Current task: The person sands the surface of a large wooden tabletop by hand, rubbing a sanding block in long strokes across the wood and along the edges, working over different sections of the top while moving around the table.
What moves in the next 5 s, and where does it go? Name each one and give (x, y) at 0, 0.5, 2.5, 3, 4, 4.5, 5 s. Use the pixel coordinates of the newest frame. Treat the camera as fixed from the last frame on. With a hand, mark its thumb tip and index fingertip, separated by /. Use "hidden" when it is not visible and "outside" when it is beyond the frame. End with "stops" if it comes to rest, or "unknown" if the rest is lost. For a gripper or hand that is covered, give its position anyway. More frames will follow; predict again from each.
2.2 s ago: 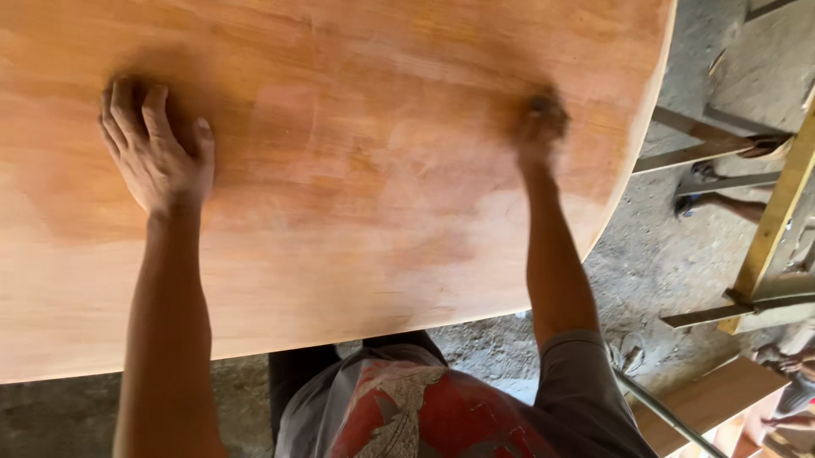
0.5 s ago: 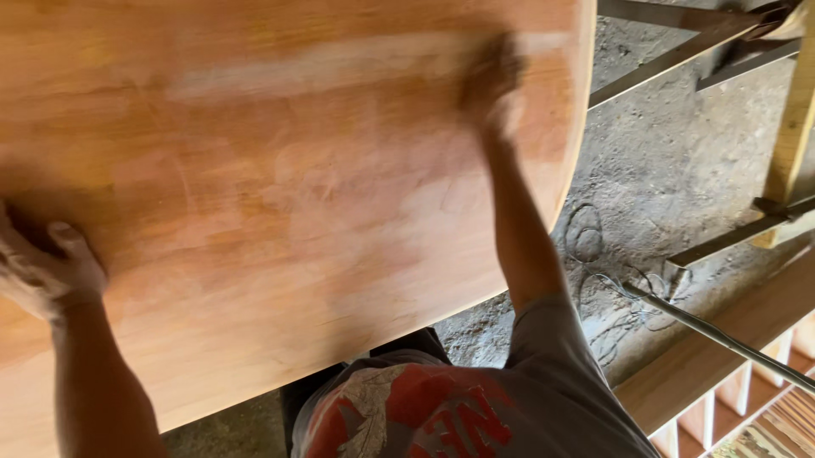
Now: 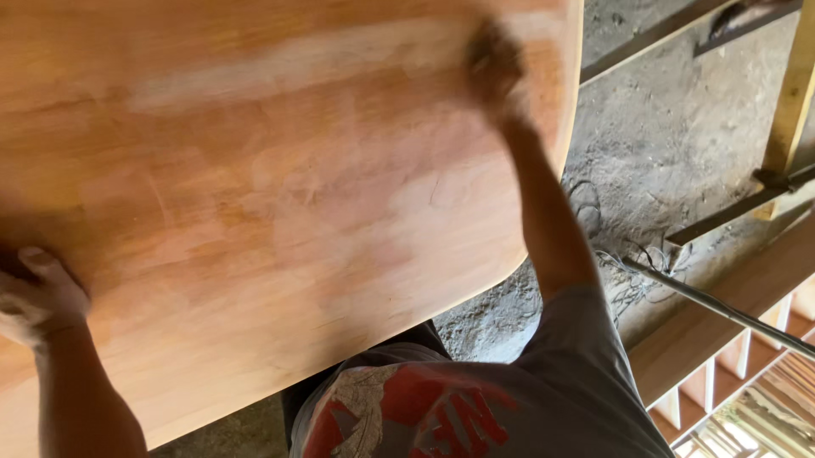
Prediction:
small folded sandpaper sanding block: (490, 51) (291, 101) hidden (4, 104) (43, 113) outside (29, 97)
right hand: (483, 45)/(503, 10) (298, 116)/(294, 76) unknown

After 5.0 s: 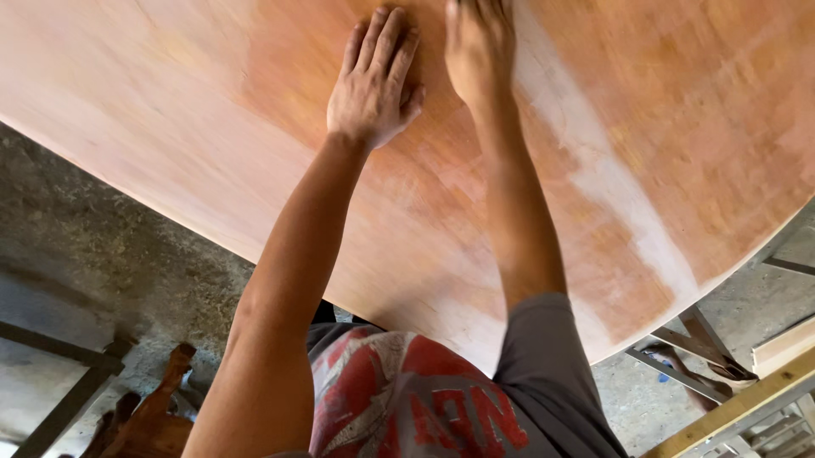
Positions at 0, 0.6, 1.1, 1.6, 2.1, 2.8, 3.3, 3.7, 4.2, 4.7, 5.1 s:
small folded sandpaper sanding block: (509, 24) (524, 47) (533, 66) (583, 140) (573, 156) (639, 261) (675, 302) (593, 198) (582, 149) outside outside
left hand: (421, 88)/(412, 27) (420, 91)/(410, 32) (420, 93)/(409, 31) (412, 92)/(403, 35) (400, 75)/(391, 23) unknown
right hand: (467, 18)/outside (501, 66)/(501, 41) (491, 66)/(489, 43) (559, 121)/(561, 108) (566, 155)/(570, 143) (632, 251)/(638, 244) (661, 270)/(666, 266) (577, 201)/(584, 190) (571, 150)/(576, 136) outside (457, 0)/outside

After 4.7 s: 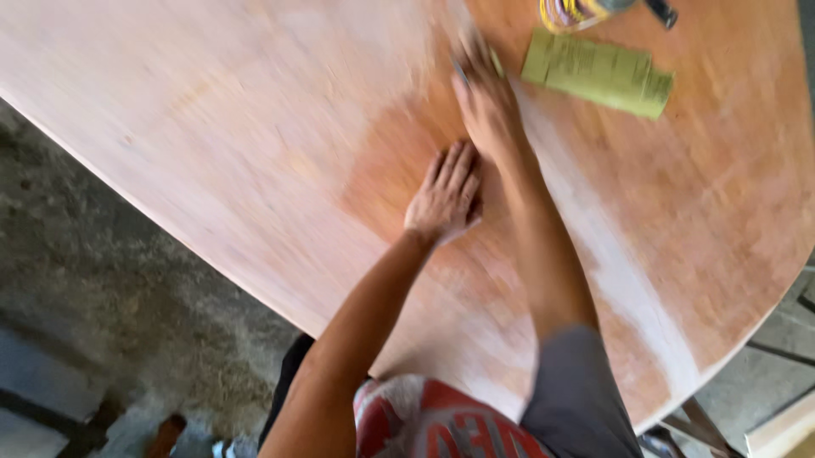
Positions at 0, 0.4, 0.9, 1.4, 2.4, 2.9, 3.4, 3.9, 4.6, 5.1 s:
small folded sandpaper sanding block: (479, 62) (526, 135) (643, 326) (637, 317) (646, 356) (615, 322) hidden hidden hidden hidden
left hand: (480, 201)/(475, 162) (480, 196)/(474, 161) (466, 198)/(465, 149) (442, 183)/(449, 152) (435, 174)/(444, 142) (446, 177)/(449, 144) (525, 205)/(538, 169) (556, 248)/(573, 222) (545, 240)/(569, 220) (534, 237)/(560, 217)
right hand: (464, 81)/(465, 53) (510, 141)/(524, 118) (645, 285)/(663, 288) (635, 311)/(649, 305) (627, 328)/(641, 322) (623, 324)/(638, 313) unknown

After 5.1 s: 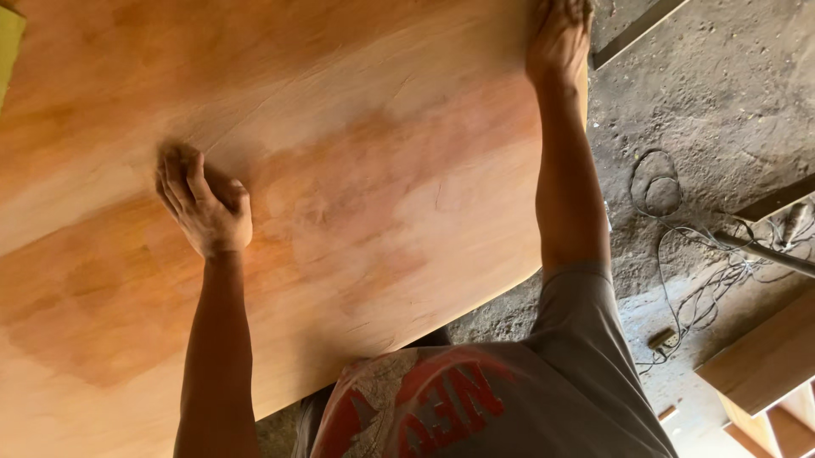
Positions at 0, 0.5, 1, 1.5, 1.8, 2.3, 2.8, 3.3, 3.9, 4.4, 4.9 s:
left hand: (231, 179)/(198, 152) (232, 174)/(200, 150) (228, 173)/(197, 150) (233, 175)/(199, 149) (235, 171)/(197, 145) (245, 164)/(202, 136) (241, 163)/(200, 138) (239, 166)/(197, 141) (229, 166)/(195, 143) (235, 162)/(194, 138) (239, 162)/(195, 135)

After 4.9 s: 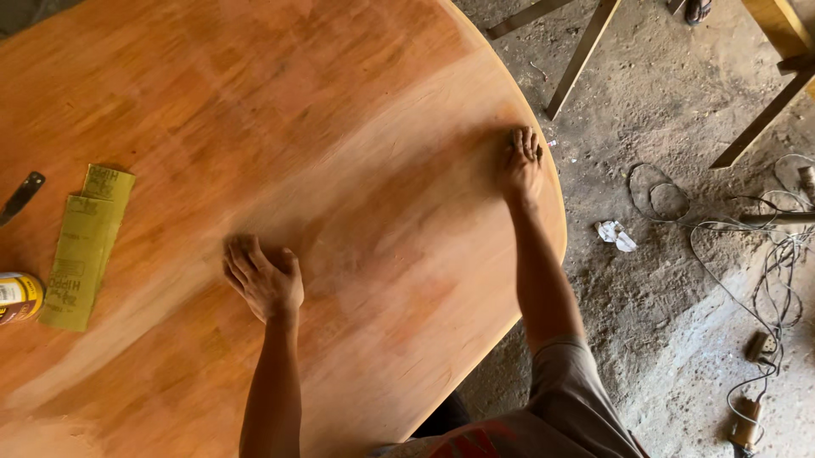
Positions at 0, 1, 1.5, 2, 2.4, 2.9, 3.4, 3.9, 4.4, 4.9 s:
small folded sandpaper sanding block: hidden (414, 227) (493, 173) (515, 154) (531, 151) (474, 142) (448, 288) (498, 290) (542, 291) (463, 349)
left hand: (285, 249)/(250, 234) (284, 241)/(253, 231) (284, 239)/(250, 226) (284, 245)/(250, 232) (285, 251)/(250, 237) (286, 253)/(251, 236) (253, 264)/(204, 246) outside (413, 440)/(388, 425) outside

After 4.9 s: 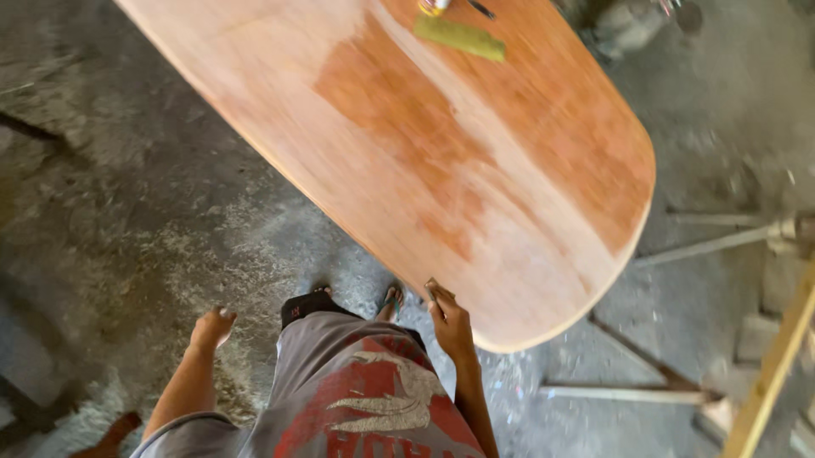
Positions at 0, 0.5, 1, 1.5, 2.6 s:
small folded sandpaper sanding block: (430, 288) (436, 259) (426, 263) (417, 244) (402, 160)
left hand: (254, 299)/(239, 290) (411, 258)/(413, 247) (404, 256)/(400, 256) (375, 221)/(371, 208) (247, 111)/(199, 120)
right hand: (433, 302)/(433, 284) (447, 265)/(431, 248) (431, 271)/(414, 255) (415, 250)/(404, 235) (388, 176)/(385, 160)

